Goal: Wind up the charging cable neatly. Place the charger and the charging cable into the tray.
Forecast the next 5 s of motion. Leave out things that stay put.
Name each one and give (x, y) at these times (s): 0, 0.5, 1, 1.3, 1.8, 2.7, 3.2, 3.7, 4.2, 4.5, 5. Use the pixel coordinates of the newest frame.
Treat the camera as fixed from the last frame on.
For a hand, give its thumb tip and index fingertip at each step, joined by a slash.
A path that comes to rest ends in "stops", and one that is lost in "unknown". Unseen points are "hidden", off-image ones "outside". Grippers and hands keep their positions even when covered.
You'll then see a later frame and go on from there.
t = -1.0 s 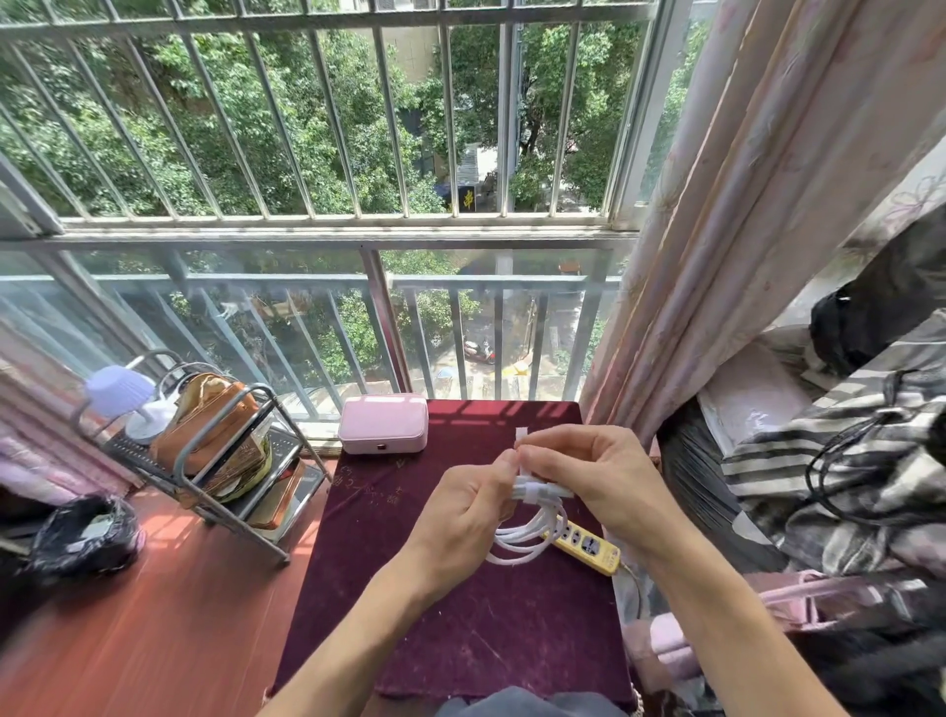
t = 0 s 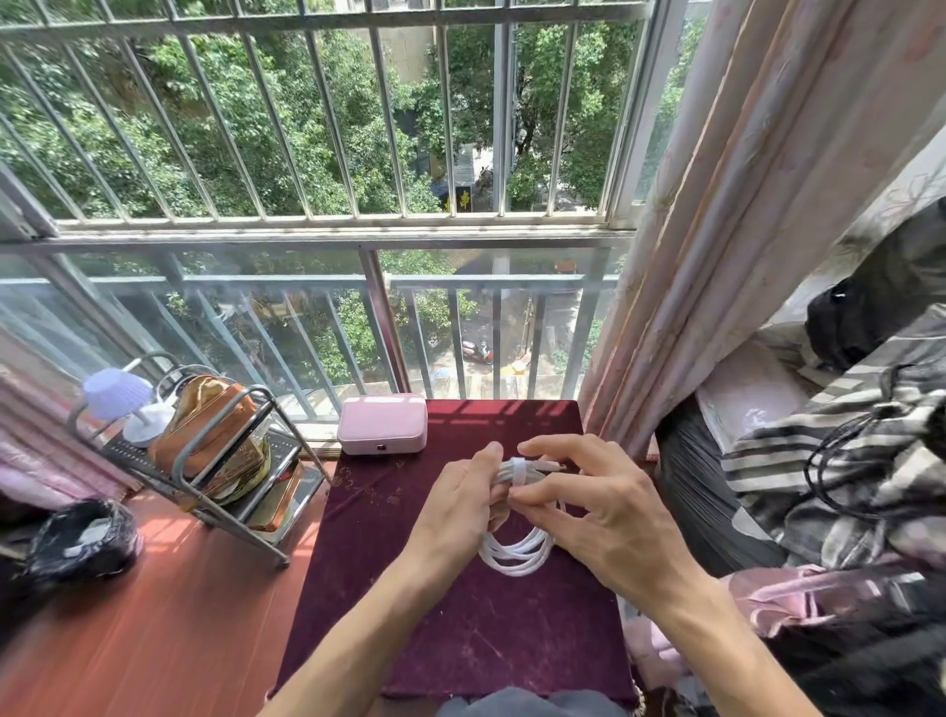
coiled white charging cable: (517, 525) (518, 542) (506, 493) (511, 540) (543, 603) (586, 601) (488, 647) outside outside outside outside
white cube charger plug: hidden hidden (428, 530) (428, 530) (428, 530) (438, 581) outside outside outside outside outside
left hand: (498, 444)/(547, 480) (504, 458)/(490, 512) (517, 513)/(530, 541) (532, 586)/(539, 571) (439, 576)/(427, 575) (442, 589)/(438, 602) outside outside outside outside outside
right hand: (518, 507)/(516, 501) (523, 506)/(523, 475) (535, 517)/(535, 499) (527, 569)/(523, 559) (564, 602)/(552, 605) (595, 610)/(596, 607) (501, 646)/(502, 658) outside outside (10, 710)/outside outside

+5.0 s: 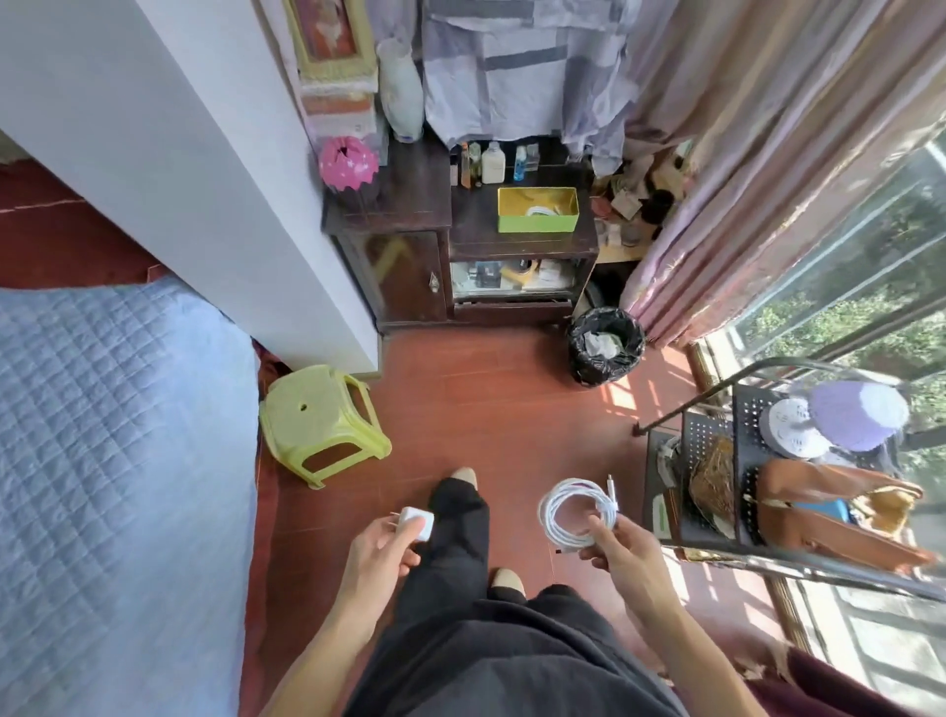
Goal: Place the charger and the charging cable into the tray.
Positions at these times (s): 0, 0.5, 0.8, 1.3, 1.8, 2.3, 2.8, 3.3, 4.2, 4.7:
coiled white charging cable: (576, 513) (574, 351) (598, 287) (609, 200) (581, 177) (557, 185) (540, 213) (540, 219) (549, 196) (549, 196)
white cube charger plug: (417, 523) (437, 319) (474, 261) (507, 175) (495, 149) (505, 150) (507, 179) (512, 180) stops
left hand: (415, 524)/(415, 533) (435, 323)/(435, 335) (472, 266)/(471, 280) (502, 182)/(499, 194) (492, 160)/(490, 170) (501, 158)/(501, 173) (508, 188)/(503, 200) (513, 194)/(507, 194) (522, 194)/(514, 200) (525, 190)/(512, 199)
right hand: (590, 523)/(580, 532) (583, 359)/(573, 370) (606, 289)/(596, 301) (619, 206)/(612, 213) (589, 177)/(587, 187) (564, 185)/(573, 188) (547, 209)/(552, 214) (546, 217)/(556, 224) (551, 206)/(549, 201) (562, 190)/(559, 189)

